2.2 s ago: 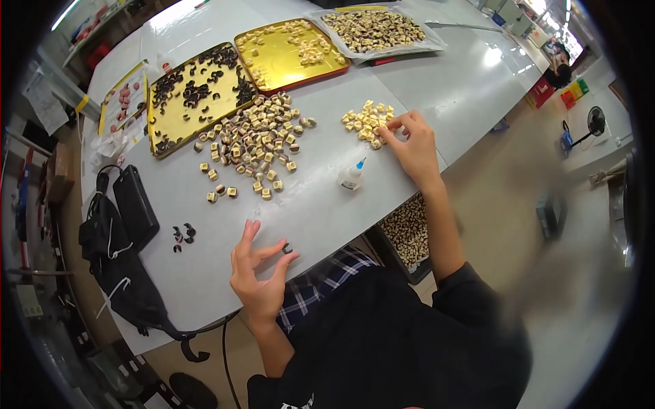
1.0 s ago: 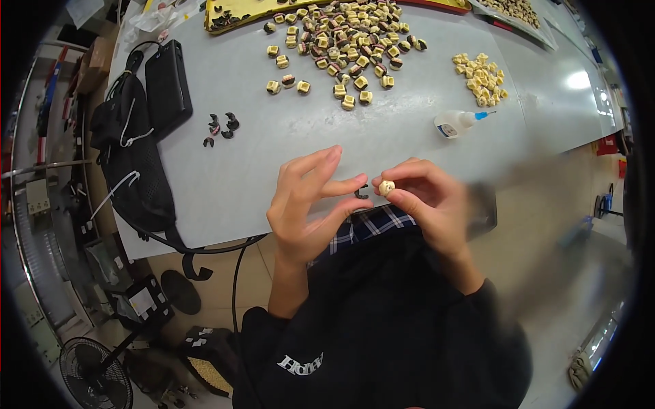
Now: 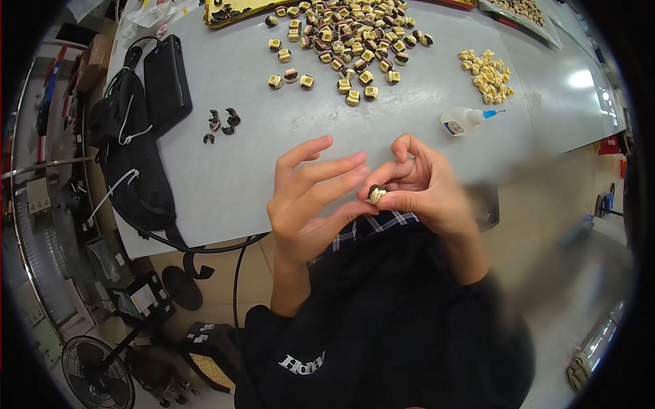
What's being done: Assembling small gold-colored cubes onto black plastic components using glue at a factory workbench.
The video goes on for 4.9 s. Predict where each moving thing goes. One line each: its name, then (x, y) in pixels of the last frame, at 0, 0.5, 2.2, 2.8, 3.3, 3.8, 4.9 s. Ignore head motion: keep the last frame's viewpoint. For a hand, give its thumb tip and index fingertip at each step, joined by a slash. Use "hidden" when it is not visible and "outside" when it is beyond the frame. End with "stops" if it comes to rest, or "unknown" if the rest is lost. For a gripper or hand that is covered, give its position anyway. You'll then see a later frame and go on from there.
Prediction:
glue bottle with blue nozzle: (463, 121) (463, 121) (463, 121) (463, 121) (463, 121) (463, 121) (447, 131)
black C-shaped plastic piece: (375, 190) (363, 188) (354, 188) (327, 103) stops
small gold-colored cube: (378, 195) (368, 187) (356, 192) (327, 103) stops
black C-shaped plastic piece: hidden hidden hidden hidden hidden (254, 117) (350, 172)
left hand: (373, 204)/(360, 168) (364, 197)/(359, 176) (356, 199)/(350, 175) (290, 156)/(284, 132) (249, 134)/(236, 121) (251, 135)/(246, 115) (358, 181)/(345, 162)
right hand: (384, 203)/(396, 157) (382, 182)/(373, 150) (368, 195)/(367, 152) (413, 118)/(434, 97) (495, 162)/(507, 163) (468, 123)/(489, 101) (474, 125)/(443, 109)

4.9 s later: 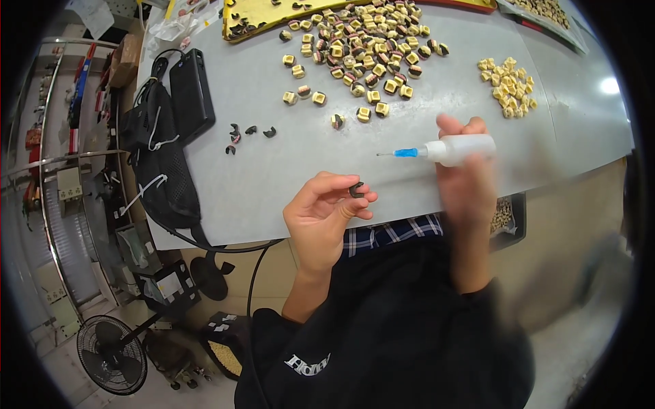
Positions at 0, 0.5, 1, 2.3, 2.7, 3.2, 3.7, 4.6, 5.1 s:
glue bottle with blue nozzle: (456, 150) (459, 165) hidden (467, 153) (475, 145) stops
black C-shaped plastic piece: (356, 189) (381, 210) (382, 209) (380, 202) (339, 199) (342, 182) (343, 184) (375, 223) (377, 237)
small gold-colored cube: hidden hidden hidden hidden hidden hidden (518, 104) (418, 226) (387, 237)
left hand: (364, 199)/(352, 179) (395, 220)/(379, 201) (395, 219)/(381, 202) (393, 213)/(380, 196) (353, 208)/(333, 194) (353, 191)/(338, 176) (351, 192)/(340, 179) (388, 235)/(371, 217) (385, 252)/(374, 231)
right hand: (483, 146)/(455, 126) (487, 164)/(458, 140) unknown

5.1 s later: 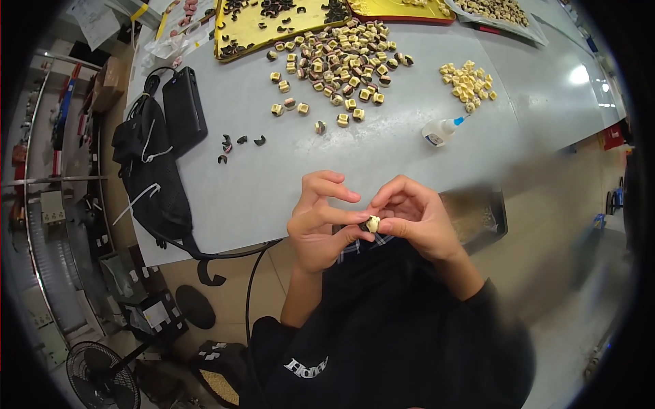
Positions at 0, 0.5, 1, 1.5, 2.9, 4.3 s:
black C-shaped plastic piece: (365, 224) (383, 222) (374, 224) (368, 213) (384, 204) hidden
small gold-colored cube: (374, 223) (386, 226) (380, 223) (373, 212) (388, 202) hidden
left hand: (373, 238)/(362, 217) (379, 239)/(372, 213) (380, 238)/(375, 210) (376, 223)/(374, 197) (356, 206)/(356, 191) (254, 153)/(249, 145)
right hand: (379, 228)/(377, 202) (388, 233)/(376, 189) (385, 227)/(372, 187) (381, 209)/(374, 183) (393, 208)/(374, 192) (373, 151)/(370, 130)

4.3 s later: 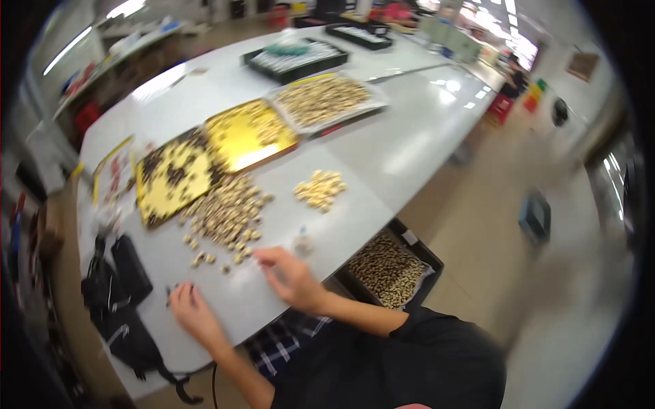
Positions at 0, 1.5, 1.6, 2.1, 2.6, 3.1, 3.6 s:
black C-shaped plastic piece: hidden (216, 281) (217, 281) (212, 292) (253, 284) (264, 283) (267, 286)
left hand: (192, 291)/(187, 286) (215, 278)/(202, 263) (219, 279)/(208, 265) (214, 292)/(204, 281) (260, 288)/(236, 267) (276, 298)/(252, 270) (277, 301)/(254, 274)
right hand: (268, 268)/(259, 255) (280, 267)/(276, 266) (278, 269)/(276, 267) (285, 266)/(283, 269) (314, 237)/(317, 216) (312, 241)/(306, 233) (313, 244)/(308, 234)

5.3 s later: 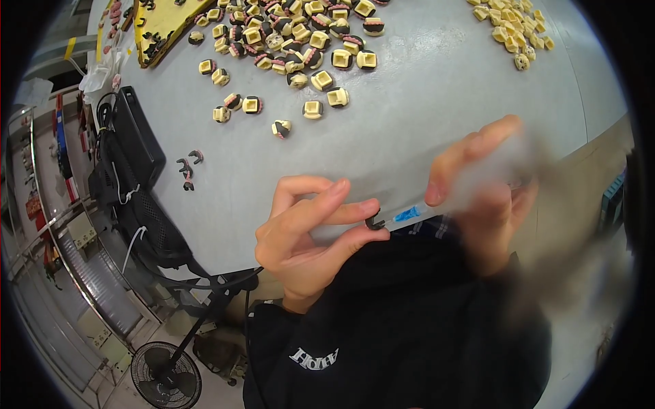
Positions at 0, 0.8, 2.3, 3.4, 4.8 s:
glue bottle with blue nozzle: (479, 180) (481, 177) (484, 178) (508, 154) (448, 121)
black C-shaped plastic piece: hidden (376, 219) (373, 219) (347, 224) (362, 228)
small gold-colored cube: (522, 62) (522, 62) (522, 62) (522, 62) (476, 233)
right hand: (522, 195)/(469, 136) (527, 197)/(475, 130) (526, 197)/(478, 127) (517, 180)/(514, 118) (479, 223)/(491, 206)

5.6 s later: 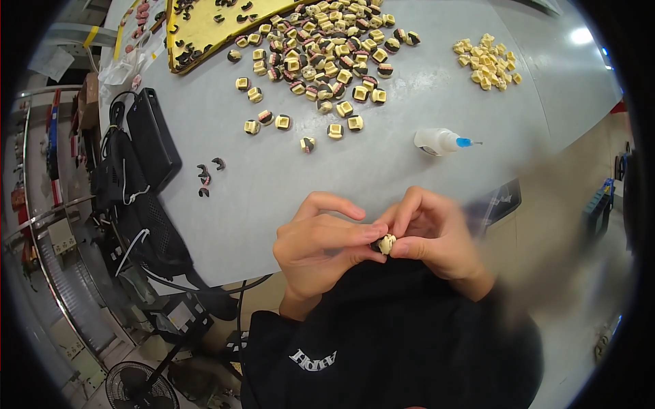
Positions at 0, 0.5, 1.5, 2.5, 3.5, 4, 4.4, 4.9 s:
black C-shaped plastic piece: (378, 243) (390, 227) (382, 254) (376, 249) (355, 123) hidden hidden hidden
small gold-colored cube: (387, 243) (398, 231) (386, 257) (379, 252) (351, 124) hidden hidden hidden
black C-shaped plastic piece: (204, 192) (204, 192) (204, 192) (204, 192) (204, 192) (211, 188) (219, 207) (235, 198)
left hand: (384, 252)/(374, 228) (357, 247)/(342, 222) (389, 263)/(385, 240) (389, 256)/(371, 239) (261, 205)/(248, 193) (216, 204)/(205, 193) (220, 219)/(213, 209) (241, 205)/(232, 198)
right hand: (392, 250)/(395, 225) (401, 235)/(381, 214) (389, 283)/(382, 197) (381, 256)/(386, 213) (362, 198)/(368, 148) (385, 203)/(381, 179) (399, 215)/(397, 202) (471, 163)/(506, 141)

